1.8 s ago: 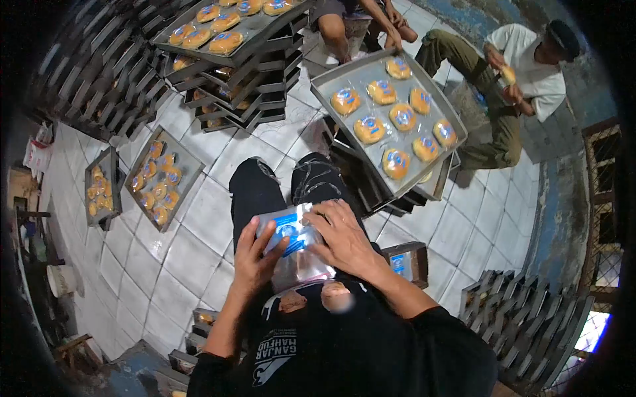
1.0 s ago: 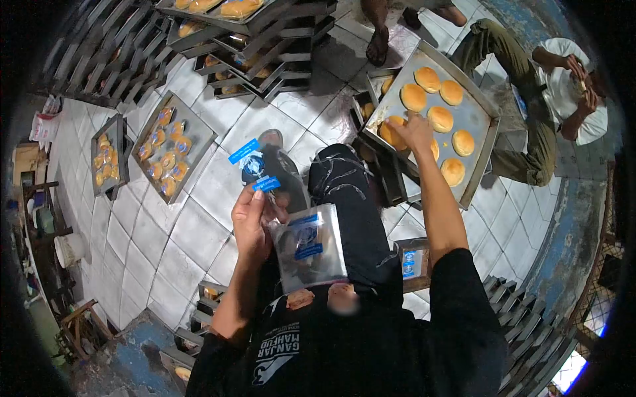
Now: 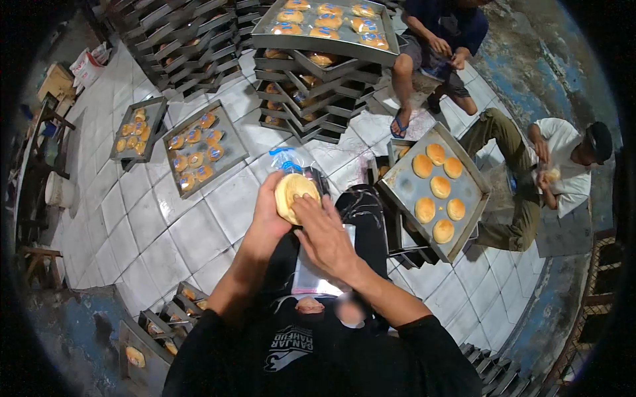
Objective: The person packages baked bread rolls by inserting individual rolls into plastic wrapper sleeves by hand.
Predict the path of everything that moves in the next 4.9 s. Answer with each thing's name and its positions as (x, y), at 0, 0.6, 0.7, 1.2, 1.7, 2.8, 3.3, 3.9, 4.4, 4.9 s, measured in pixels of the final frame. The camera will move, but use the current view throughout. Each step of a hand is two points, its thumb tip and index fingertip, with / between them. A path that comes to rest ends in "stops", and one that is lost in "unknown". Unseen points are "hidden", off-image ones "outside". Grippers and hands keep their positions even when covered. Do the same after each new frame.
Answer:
golden bread roll: (296, 197) (300, 164) (315, 166) (304, 202) (316, 188) (404, 185) stops
golden bread roll: (425, 209) (425, 209) (425, 209) (425, 209) (425, 209) (425, 209) (422, 209) (346, 203) (303, 180) (286, 165)
clear wrapper with blue label: (291, 171) (302, 166) (315, 167) (304, 202) (316, 188) (404, 184) stops
clear wrapper with blue label: hidden hidden hidden hidden hidden (335, 234) (317, 182) (341, 172) (306, 173) (287, 168)
left hand: (284, 173)/(308, 174) (268, 157)/(303, 150) (275, 154)/(310, 150) (281, 174)/(296, 167) (272, 161)/(282, 173) (334, 234)/(332, 237) (317, 183)/(325, 193) (322, 172)/(341, 176) (289, 165)/(302, 155) (261, 156)/(292, 149)
right hand: (308, 228)/(303, 202) (312, 214)/(307, 205) (305, 232)/(306, 227) (322, 208)/(324, 195) (340, 166)/(342, 183) (405, 201)/(401, 200) (420, 206)/(429, 207) (349, 217)/(354, 205) (315, 201)/(308, 175) (309, 281)/(313, 271)

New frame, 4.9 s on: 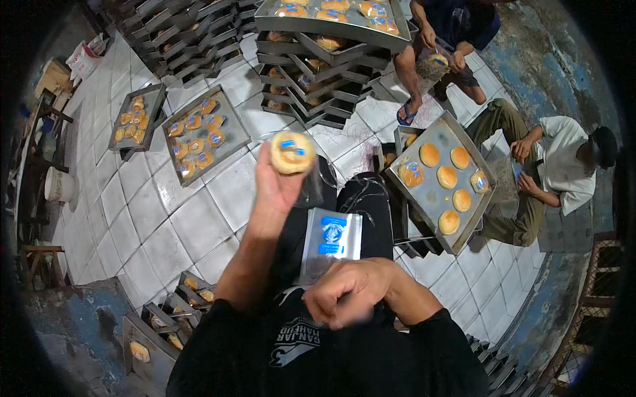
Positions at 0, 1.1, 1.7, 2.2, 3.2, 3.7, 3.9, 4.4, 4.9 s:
golden bread roll: (292, 153) (319, 176) (407, 190) (433, 202) stops
golden bread roll: (448, 221) (448, 221) (448, 221) (446, 221) (346, 185) (312, 159) (315, 156) (286, 158) (316, 191)
clear wrapper with blue label: (293, 156) (320, 174) (404, 189) (433, 201) stops
clear wrapper with blue label: hidden hidden hidden (299, 238) (343, 152) (316, 154) (315, 156) (289, 161) (316, 185)
left hand: (266, 144)/(299, 137) (281, 159)/(285, 170) (330, 208)/(331, 185) (336, 258)/(336, 254) (331, 159)/(349, 162) (303, 154)/(318, 149) (289, 145)/(312, 141) (264, 149)/(299, 143) (294, 162)/(306, 166)
right hand: (320, 280)/(324, 269) (354, 163)/(353, 180) (405, 203)/(421, 193) (452, 210)/(457, 213) (355, 209)/(358, 185) (325, 194)/(318, 165) (319, 217)/(317, 200) (330, 210)/(339, 195) (337, 176)/(340, 176)

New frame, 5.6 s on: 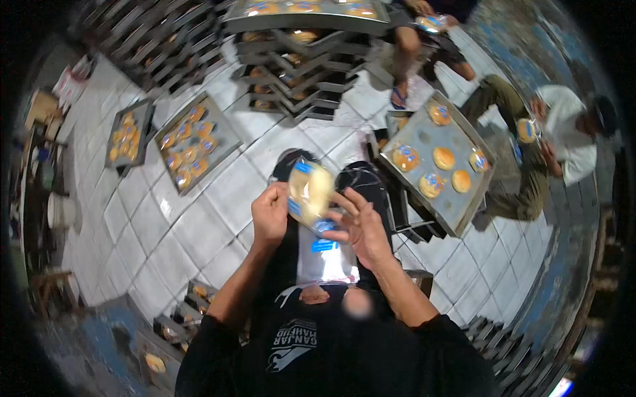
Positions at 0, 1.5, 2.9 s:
golden bread roll: (312, 194) (456, 207) (456, 207)
golden bread roll: (443, 158) (443, 158) (338, 178)
clear wrapper with blue label: (309, 194) (456, 206) (456, 206)
clear wrapper with blue label: hidden (312, 147) (330, 135)
left hand: (288, 192)/(294, 199) (311, 180)/(311, 182) (312, 151)/(328, 153)
right hand: (366, 204)/(345, 193) (416, 206)/(420, 208) (349, 199)/(345, 184)

